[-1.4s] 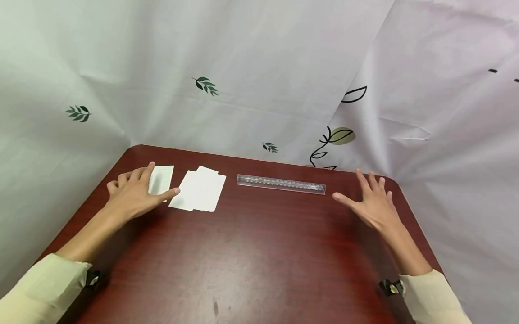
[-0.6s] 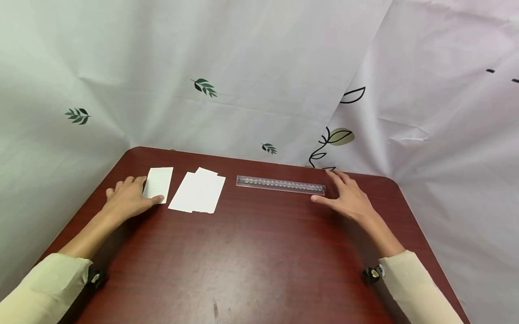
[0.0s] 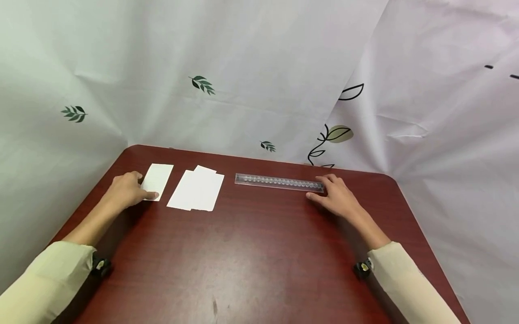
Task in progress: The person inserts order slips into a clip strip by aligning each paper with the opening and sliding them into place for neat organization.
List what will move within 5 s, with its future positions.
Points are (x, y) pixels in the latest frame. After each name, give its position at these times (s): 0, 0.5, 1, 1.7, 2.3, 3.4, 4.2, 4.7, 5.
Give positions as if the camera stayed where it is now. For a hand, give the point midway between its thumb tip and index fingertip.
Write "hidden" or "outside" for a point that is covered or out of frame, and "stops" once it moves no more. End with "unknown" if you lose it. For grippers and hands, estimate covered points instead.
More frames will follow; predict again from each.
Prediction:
white paper order slip: (157, 182) (157, 181) (156, 181) (156, 181) (157, 182) (158, 170) (187, 179) (209, 199) (215, 199)
left hand: (139, 187) (138, 185) (139, 185) (140, 186) (140, 187) (139, 177) (175, 177) (199, 186) (205, 188)

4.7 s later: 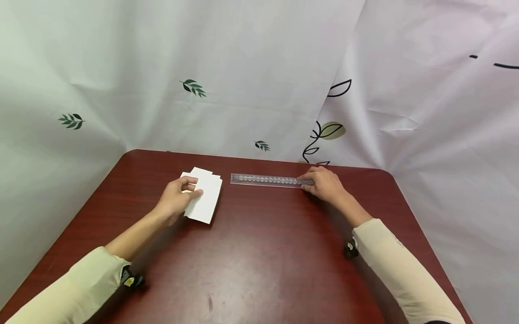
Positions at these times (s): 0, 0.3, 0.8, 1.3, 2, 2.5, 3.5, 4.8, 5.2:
white paper order slip: (204, 199) (210, 199) (223, 202) (220, 199) (222, 196) (221, 194) (232, 188) (236, 192) (240, 192)
left hand: (195, 187) (201, 189) (211, 192) (210, 187) (211, 187) (210, 185) (221, 184) (222, 187) (226, 187)
right hand: (297, 184) (303, 181) (312, 181) (311, 183) (311, 184) stops

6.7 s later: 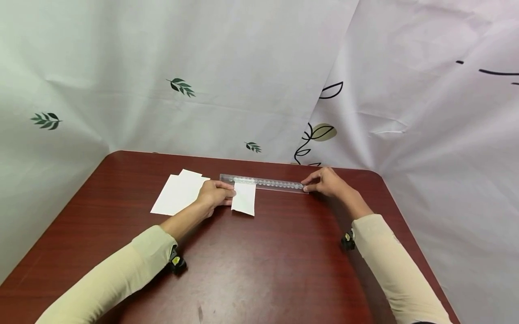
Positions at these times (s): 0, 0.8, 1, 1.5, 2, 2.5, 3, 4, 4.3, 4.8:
white paper order slip: (244, 197) (252, 198) (255, 197) (261, 199) (261, 198) (266, 198) (274, 199) (291, 200) (295, 200) (299, 200)
left hand: (231, 193) (239, 193) (242, 194) (248, 195) (248, 194) (254, 194) (262, 194) (279, 197) (283, 197) (287, 198)

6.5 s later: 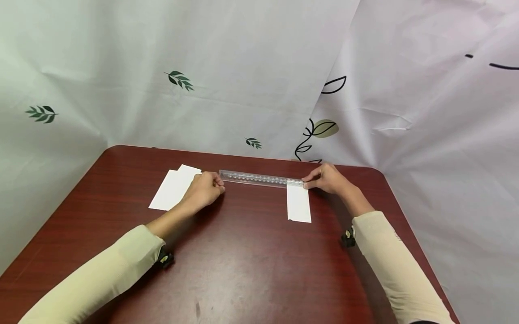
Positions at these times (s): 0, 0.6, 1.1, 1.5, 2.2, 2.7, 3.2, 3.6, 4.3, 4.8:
white paper order slip: hidden (195, 190) (196, 189) (195, 189) (195, 187) (193, 185) (195, 184) (196, 188) (207, 190) (219, 192)
left hand: (219, 189) (187, 184) (186, 183) (186, 183) (186, 181) (183, 176) (182, 173) (184, 179) (196, 182) (207, 187)

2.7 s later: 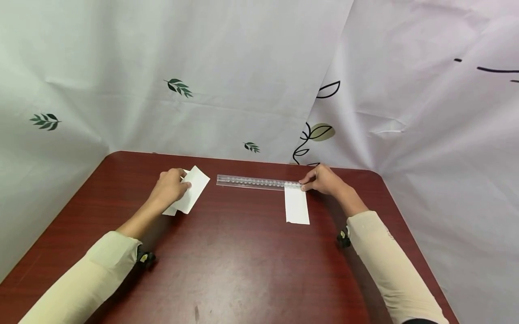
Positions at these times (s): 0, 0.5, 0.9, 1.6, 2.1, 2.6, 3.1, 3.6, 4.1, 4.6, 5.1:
white paper order slip: (192, 189) (194, 188) (195, 192) (206, 194) (218, 196) (225, 193) (231, 193) (237, 194) (242, 194) (248, 194) (255, 194)
left hand: (182, 181) (181, 177) (183, 184) (196, 187) (206, 191) (213, 191) (219, 191) (226, 192) (231, 192) (237, 191) (245, 192)

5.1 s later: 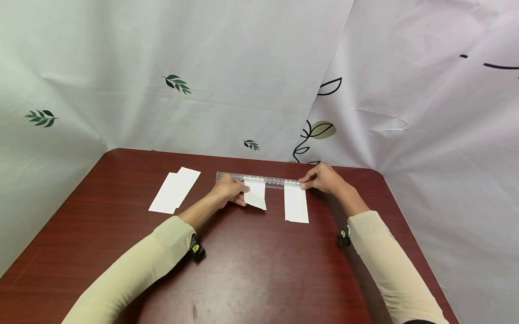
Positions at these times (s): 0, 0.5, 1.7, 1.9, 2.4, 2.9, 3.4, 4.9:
white paper order slip: (255, 193) (260, 193) (265, 192) (265, 193) (262, 194) (264, 195) (263, 193) (271, 192)
left hand: (244, 190) (249, 191) (254, 192) (254, 192) (251, 187) (253, 187) (253, 188) (259, 188)

